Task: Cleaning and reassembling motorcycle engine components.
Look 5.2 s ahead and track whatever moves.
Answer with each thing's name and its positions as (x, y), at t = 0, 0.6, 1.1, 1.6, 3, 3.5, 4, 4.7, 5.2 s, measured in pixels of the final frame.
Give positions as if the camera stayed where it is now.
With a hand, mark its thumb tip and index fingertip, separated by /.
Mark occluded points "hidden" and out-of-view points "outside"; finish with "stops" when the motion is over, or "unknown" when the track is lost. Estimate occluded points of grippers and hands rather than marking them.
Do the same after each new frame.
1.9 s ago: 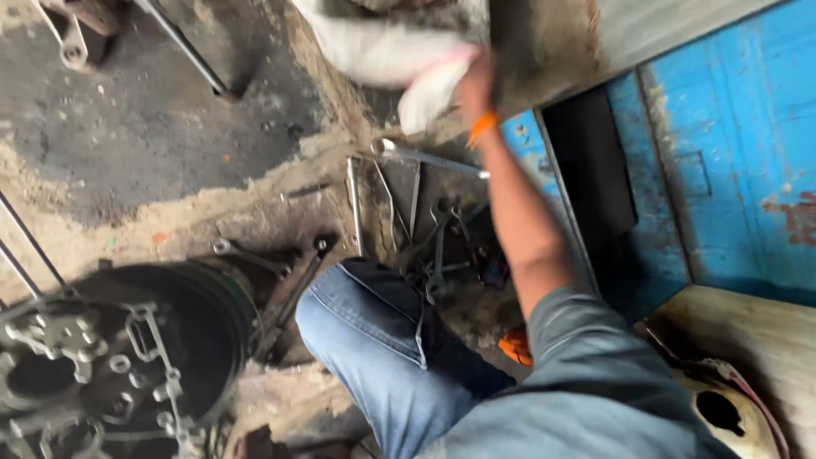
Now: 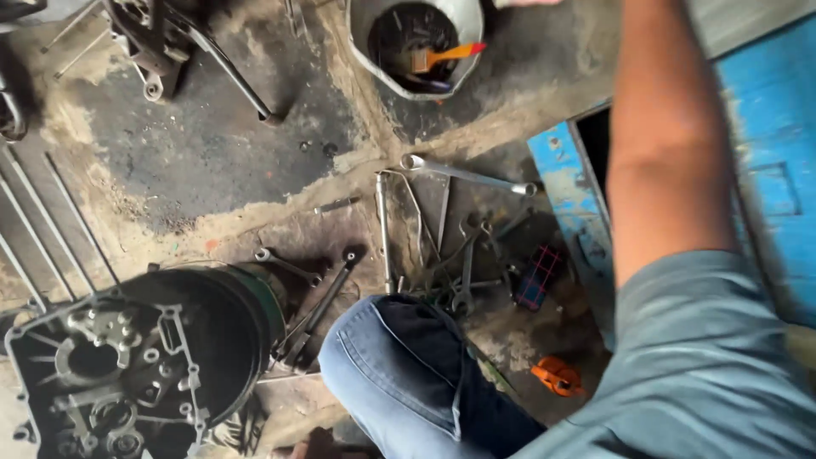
dented metal wash basin: (416, 38) (451, 45) (360, 110) (354, 138) stops
orange-handled paintbrush: (436, 57) (436, 57) (436, 57) (436, 57) (343, 155) (427, 129) (415, 136) stops
blue toothbrush: (427, 85) (427, 85) (427, 85) (427, 85) (427, 85) (427, 85) (440, 105) (459, 135) hidden
small beige rag: hidden hidden (293, 454) (293, 434) (289, 426) stops
right hand: outside/(550, 11) (462, 88)/(458, 92) (395, 184)/(391, 189) (418, 259)/(414, 233) (386, 176)/(386, 154) (489, 139)/(485, 115) (365, 136)/(360, 134) (428, 127)/(422, 119) (404, 93)/(407, 85)

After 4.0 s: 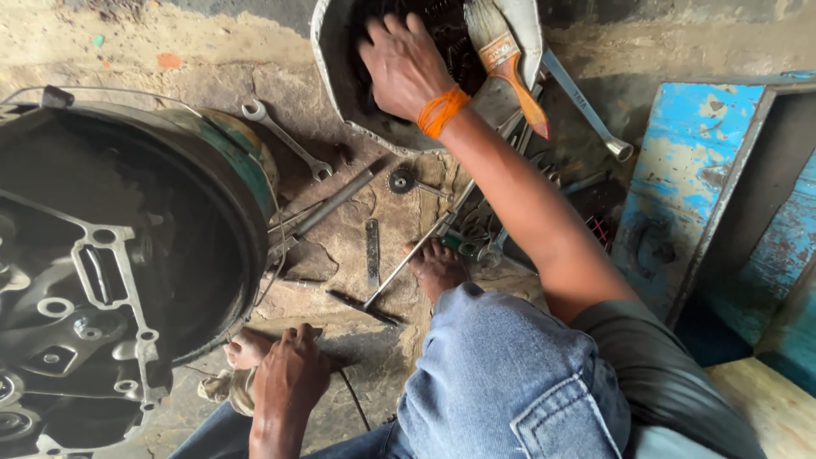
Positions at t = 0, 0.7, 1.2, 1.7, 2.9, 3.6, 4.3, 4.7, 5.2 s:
blue toothbrush: (424, 85) (477, 94) hidden hidden hidden hidden hidden hidden hidden
dark clutch plate rings: hidden (440, 74) (441, 64) hidden (438, 47) (443, 78) (469, 31) (380, 32) hidden
right hand: (386, 61)/(379, 56) (470, 72)/(466, 60) (459, 19)/(468, 9) (371, 15)/(392, 10) (458, 52)/(458, 47) (459, 105)/(455, 95) (483, 33)/(481, 21) (374, 74)/(380, 44) (341, 10)/outside

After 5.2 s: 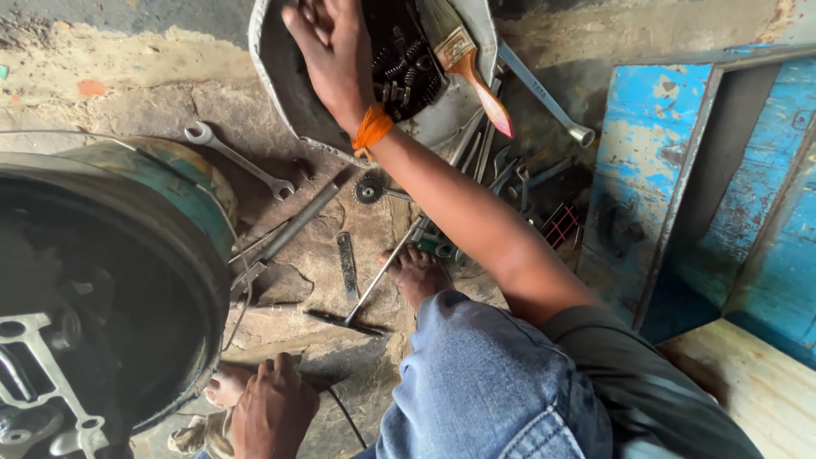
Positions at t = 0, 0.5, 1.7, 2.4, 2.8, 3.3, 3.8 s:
small round metal engine part: hidden hidden hidden (433, 36) (435, 55) hidden hidden
small beige rag: (204, 436) (201, 427) (212, 419) (214, 422) (214, 423) (215, 419) (218, 415)
left hand: (299, 384)/(286, 369) (304, 378)/(283, 364) (311, 372)/(293, 359) (313, 379)/(293, 366) (314, 378)/(293, 365) (314, 373)/(294, 362) (316, 371)/(296, 360)
right hand: (292, 16)/outside (392, 68)/(398, 35) (390, 43)/(390, 5) (443, 53)/(428, 15) (425, 56)/(423, 42) (401, 28)/(411, 6) (403, 54)/(409, 23)

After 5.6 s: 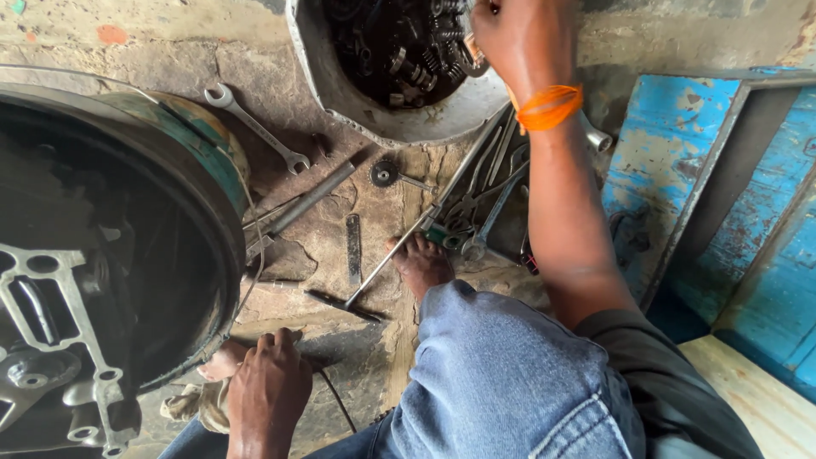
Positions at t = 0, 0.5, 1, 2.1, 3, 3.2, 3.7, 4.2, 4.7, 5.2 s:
small beige rag: (198, 404) (200, 409) (196, 412) (200, 414) (203, 410) (207, 408) (213, 406) stops

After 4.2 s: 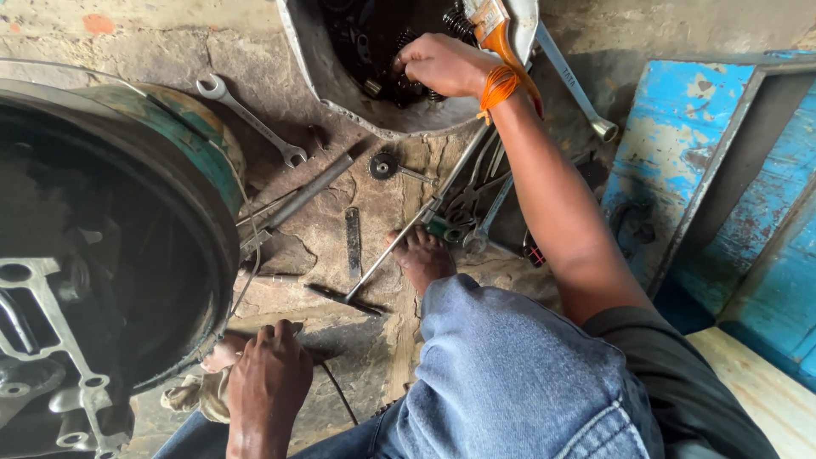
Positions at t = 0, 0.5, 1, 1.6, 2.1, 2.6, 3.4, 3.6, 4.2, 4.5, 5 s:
star-shaped metal cam: hidden hidden (417, 29) (424, 32) (456, 17) (455, 18) (454, 20) (453, 21) hidden hidden hidden
small beige rag: (198, 395) (201, 392) (200, 394) (197, 398) (266, 324) (276, 294) (276, 299) (277, 296) (256, 313) (249, 348) (182, 398)
left hand: (302, 348)/(284, 339) (303, 349)/(285, 340) (302, 350)/(283, 340) (301, 352)/(282, 342) (311, 344)/(291, 320) (301, 335)/(278, 310) (296, 334)/(277, 312) (300, 334)/(280, 315) (277, 355)/(264, 340) (269, 376)/(257, 362) (262, 438)/(246, 414)
right hand: (413, 68)/(407, 69) (402, 93)/(400, 72) (423, 40)/(424, 16) (433, 30)/(429, 25) (454, 23)/(455, 15) (447, 83)/(446, 82) (397, 22)/(405, 23) outside outside (404, 75)/(405, 69) (471, 68)/(471, 70)

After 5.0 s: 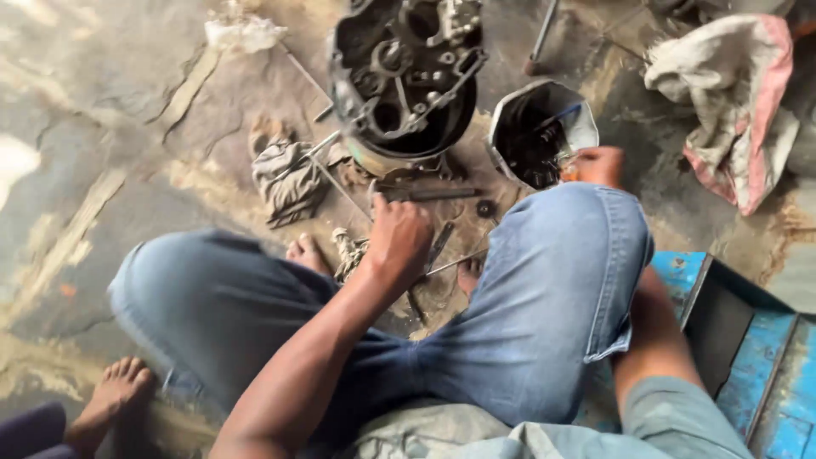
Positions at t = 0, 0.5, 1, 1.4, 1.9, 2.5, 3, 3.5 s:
left hand: (419, 235)/(415, 224) (429, 238)/(425, 219) (423, 228)/(417, 210) (418, 224)/(410, 213) (416, 221)/(415, 215) (434, 212)/(428, 205) (272, 115)/(278, 119) unknown
right hand: (572, 162)/(572, 163) (687, 80)/(701, 70) (567, 141)/(571, 137) (581, 91)/(586, 88) (521, 149)/(521, 147) (601, 96)/(600, 100) (422, 55)/(417, 35) (312, 159)/(320, 155)

